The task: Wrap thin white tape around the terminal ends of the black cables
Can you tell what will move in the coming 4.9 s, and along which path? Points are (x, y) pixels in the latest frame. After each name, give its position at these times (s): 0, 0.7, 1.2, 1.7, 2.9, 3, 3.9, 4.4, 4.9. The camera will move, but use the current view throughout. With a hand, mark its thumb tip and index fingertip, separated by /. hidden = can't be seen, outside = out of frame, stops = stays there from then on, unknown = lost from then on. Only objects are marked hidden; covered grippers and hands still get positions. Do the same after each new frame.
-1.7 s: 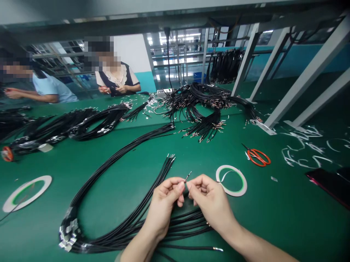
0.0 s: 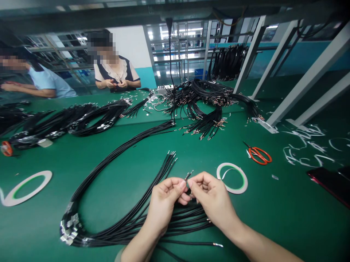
thin white tape strip: hidden (200, 201) hidden hidden hidden hidden hidden hidden (195, 170)
left hand: (188, 182)/(187, 185) (186, 180)/(187, 192) (189, 183)/(188, 187) (188, 181)/(186, 186) (184, 178)/(184, 186) (183, 179)/(184, 186) (183, 183)/(182, 188) (185, 183)/(186, 192) (190, 188)/(188, 189)
right hand: (189, 181)/(190, 188) (188, 180)/(187, 185) (187, 179)/(187, 182) (186, 180)/(188, 185) (186, 181)/(184, 184) (185, 180)/(184, 183) (185, 179)/(182, 182) (187, 176)/(185, 180) (195, 170)/(195, 165)

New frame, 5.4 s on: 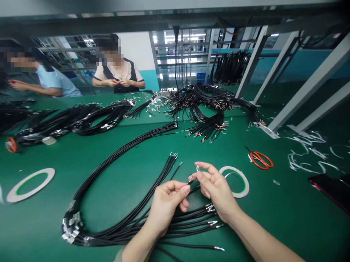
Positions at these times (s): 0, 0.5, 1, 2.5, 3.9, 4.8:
thin white tape strip: (198, 170) (216, 170) (207, 176) (198, 194) (185, 206) (216, 194)
black cable with terminal end: (189, 183) (199, 202) (194, 199) hidden hidden hidden
black cable with terminal end: hidden (190, 182) (187, 184) (182, 192) (174, 183) (187, 184)
left hand: (192, 187)/(189, 191) (200, 203)/(206, 204) (183, 185)/(184, 189) (192, 188)/(186, 186) (186, 183)/(186, 186) (189, 187)/(192, 185)
right hand: (198, 172)/(196, 165) (215, 160)/(210, 157) (205, 169)/(206, 158) (200, 179)/(191, 169) (189, 188)/(185, 169) (212, 169)/(211, 164)

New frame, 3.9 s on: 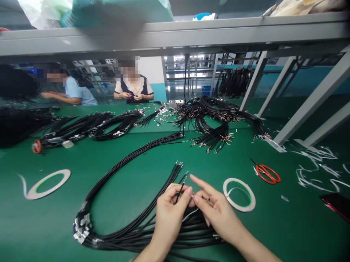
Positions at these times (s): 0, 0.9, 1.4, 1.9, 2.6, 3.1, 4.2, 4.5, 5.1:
thin white tape strip: (191, 213) (222, 203) (208, 210) (205, 223) (202, 230) (201, 230) (198, 231) (199, 228) (201, 227)
black cable with terminal end: (181, 189) (194, 192) (196, 196) (198, 192) (201, 194) (201, 192) (198, 193) stops
left hand: (192, 190)/(193, 193) (196, 195)/(198, 193) (199, 201)/(203, 199) (196, 200)/(202, 191) (197, 203)/(203, 200) (198, 203)/(205, 194) (200, 191)/(198, 195) (200, 195)/(198, 191) (197, 194)/(196, 195)
right hand: (196, 195)/(191, 177) (218, 178)/(216, 173) (199, 193)/(204, 181) (207, 194)/(203, 196) (204, 194)/(203, 201) (203, 193)/(205, 203) (200, 195)/(199, 205) (201, 194)/(200, 203) (201, 195)/(199, 202)

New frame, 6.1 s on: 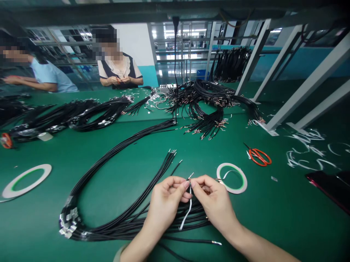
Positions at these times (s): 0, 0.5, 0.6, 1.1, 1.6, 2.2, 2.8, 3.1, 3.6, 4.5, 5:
thin white tape strip: (189, 208) (191, 212) (188, 215) (194, 216) (190, 211) (187, 212) (195, 203) (191, 205) (202, 218) (196, 215) (195, 212)
left hand: (191, 182)/(187, 184) (191, 182)/(189, 192) (191, 183)/(189, 193) (189, 182)/(188, 193) (187, 181)/(187, 185) (189, 180)/(190, 182) (187, 178)/(187, 181) (187, 178)/(188, 181) (185, 177)/(186, 179) (188, 180)/(187, 180) (189, 180)/(187, 177)
right hand: (193, 183)/(191, 189) (192, 182)/(189, 188) (192, 182)/(189, 189) (191, 181)/(189, 187) (192, 181)/(186, 183) (191, 184)/(184, 184) (191, 184)/(190, 191) (190, 182)/(187, 171) (190, 181)/(187, 189) (193, 182)/(190, 189) (193, 179)/(191, 189)

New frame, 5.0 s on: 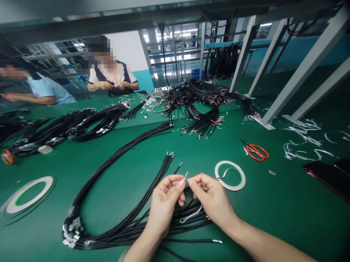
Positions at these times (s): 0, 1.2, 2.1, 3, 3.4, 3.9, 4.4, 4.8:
thin white tape strip: (194, 213) (194, 214) (195, 214) (204, 191) (199, 198) (209, 184) (210, 175) (207, 183)
black cable with terminal end: (184, 180) (184, 184) (184, 184) (187, 185) (189, 187) (193, 185) (192, 195) hidden
black cable with terminal end: (176, 171) (176, 171) (176, 171) (176, 171) (176, 171) (176, 171) (176, 174) (184, 179)
left hand: (186, 181)/(185, 179) (185, 183)/(185, 191) (185, 183)/(184, 195) (188, 190)/(190, 188) (191, 188)/(192, 197) (190, 191)/(196, 184) (173, 177)/(172, 175) (183, 184)/(185, 185)
right hand: (190, 180)/(190, 190) (187, 182)/(184, 187) (187, 184)/(184, 187) (199, 173)/(198, 169) (192, 182)/(194, 170) (204, 168)/(205, 159) (207, 163)/(210, 150) (194, 174)/(200, 158)

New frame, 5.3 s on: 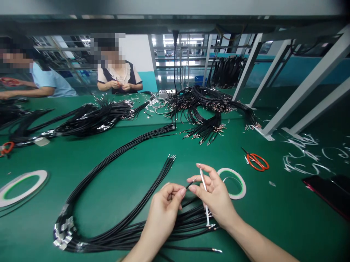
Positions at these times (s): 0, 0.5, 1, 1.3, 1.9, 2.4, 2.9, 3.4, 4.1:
thin white tape strip: (205, 195) (202, 190) (200, 224) (200, 230) (201, 226) (194, 189) (190, 184) (188, 200) (188, 201)
black cable with terminal end: (188, 186) (188, 185) (179, 194) (178, 193) (177, 192) (176, 191) (181, 194) (182, 185) (187, 188)
left hand: (186, 190)/(187, 195) (187, 192)/(188, 192) (190, 193)/(190, 188) (190, 192)/(190, 192) (192, 192)/(191, 195) (191, 191)/(191, 192) (194, 194)/(195, 198) (184, 189)/(187, 184) (185, 196)/(189, 187)
right hand: (191, 185)/(198, 167) (201, 179)/(199, 167) (191, 198)/(184, 181) (192, 203)/(181, 181) (194, 195)/(182, 178) (195, 202)/(188, 171) (192, 190)/(188, 191) (197, 187)/(194, 186) (195, 186)/(193, 193)

